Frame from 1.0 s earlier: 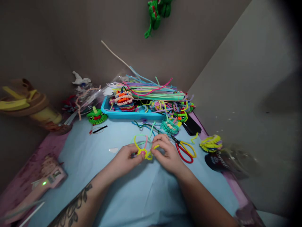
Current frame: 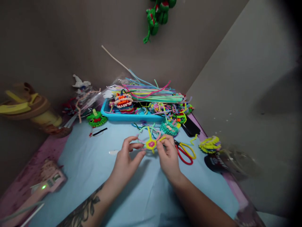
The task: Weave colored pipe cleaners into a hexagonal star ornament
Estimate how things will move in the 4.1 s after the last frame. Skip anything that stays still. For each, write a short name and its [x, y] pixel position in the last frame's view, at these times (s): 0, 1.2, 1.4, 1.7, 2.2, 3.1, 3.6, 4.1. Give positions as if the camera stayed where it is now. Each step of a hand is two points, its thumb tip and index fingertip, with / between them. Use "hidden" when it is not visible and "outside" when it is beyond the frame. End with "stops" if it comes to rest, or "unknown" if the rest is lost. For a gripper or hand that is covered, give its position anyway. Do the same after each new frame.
yellow and pink pipe cleaner star ornament: [151, 144] [139, 144] [139, 145] [140, 146] [141, 147] [143, 150] stops
left hand: [143, 151]/[137, 140] [143, 146]/[130, 144] [143, 147]/[131, 145] [144, 148]/[131, 146] [144, 149]/[133, 147] [143, 152]/[135, 150] [145, 151]/[135, 148] [147, 151]/[136, 148]
right hand: [159, 142]/[157, 147] [151, 151]/[145, 146] [152, 151]/[145, 145] [154, 151]/[146, 147] [154, 151]/[146, 146] [151, 148]/[149, 151] [150, 149]/[148, 151] [150, 151]/[145, 150]

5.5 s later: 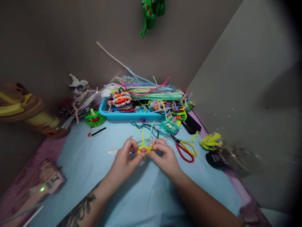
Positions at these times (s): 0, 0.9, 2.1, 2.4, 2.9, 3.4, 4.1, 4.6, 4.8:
yellow and pink pipe cleaner star ornament: [143, 150] [148, 145] [144, 147] [144, 147] [144, 148] [145, 149] [145, 149] [142, 147] [142, 147]
left hand: [143, 152]/[137, 153] [138, 148]/[135, 144] [146, 150]/[135, 148] [147, 150]/[134, 148] [145, 151]/[133, 150] [145, 151]/[134, 152] [146, 151]/[134, 151] [143, 149]/[132, 149] [143, 149]/[132, 147]
right hand: [148, 151]/[150, 153] [152, 142]/[152, 149] [152, 148]/[151, 148] [152, 148]/[150, 147] [150, 146]/[149, 148] [150, 146]/[150, 153] [149, 147]/[152, 156] [150, 147]/[148, 151] [151, 150]/[147, 148]

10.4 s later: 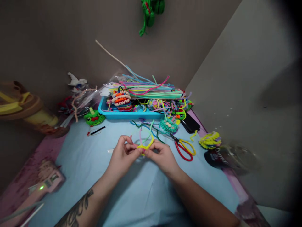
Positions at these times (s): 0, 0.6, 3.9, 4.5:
yellow and pink pipe cleaner star ornament: [143, 149] [146, 142] [131, 141] [133, 145]
left hand: [143, 149]/[131, 145] [140, 145]/[132, 139] [136, 147]/[131, 145] [136, 144]/[127, 144]
right hand: [143, 151]/[146, 155] [150, 143]/[150, 148] [147, 147]/[145, 138] [140, 145]/[138, 148]

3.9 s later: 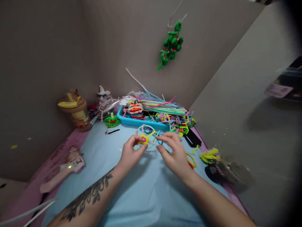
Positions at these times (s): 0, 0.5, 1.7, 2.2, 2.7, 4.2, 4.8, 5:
yellow and pink pipe cleaner star ornament: [144, 139] [144, 144] [136, 134] [137, 134] [130, 131] [132, 130] [117, 124] [122, 127]
long yellow pipe cleaner: hidden hidden hidden hidden hidden [145, 104] [114, 128] [122, 128]
hot pink pipe cleaner: [159, 105] [159, 105] [159, 105] [159, 105] [159, 105] hidden [167, 111] [166, 108]
left hand: [147, 145]/[143, 142] [146, 144]/[139, 143] [139, 134]/[131, 134] [140, 134]/[132, 134] [134, 131]/[125, 130] [134, 131]/[132, 129] [124, 126]/[126, 127] [127, 126]/[129, 127]
right hand: [157, 144]/[156, 137] [149, 146]/[148, 148] unknown

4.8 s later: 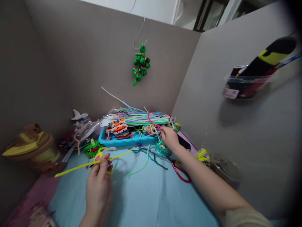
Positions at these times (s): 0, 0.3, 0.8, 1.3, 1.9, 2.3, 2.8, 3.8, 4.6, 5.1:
yellow and pink pipe cleaner star ornament: [99, 157] [105, 159] [124, 170] [130, 152] [136, 133] [137, 133] [136, 134] [140, 130] stops
long yellow pipe cleaner: [96, 163] [105, 161] [134, 180] [168, 164] [160, 155] [158, 156] stops
hot pink pipe cleaner: [152, 123] [151, 120] [141, 120] stops
left hand: [108, 157]/[110, 156] [111, 158]/[114, 156] [132, 166]/[135, 171] unknown
right hand: [160, 133]/[157, 132] [156, 122]/[156, 124] [115, 156]/[109, 150] [150, 138]/[148, 138] [145, 135]/[142, 136] [143, 135]/[147, 140] [142, 139]/[141, 140] [145, 132]/[145, 136] [147, 132]/[142, 131] [147, 134]/[142, 136]

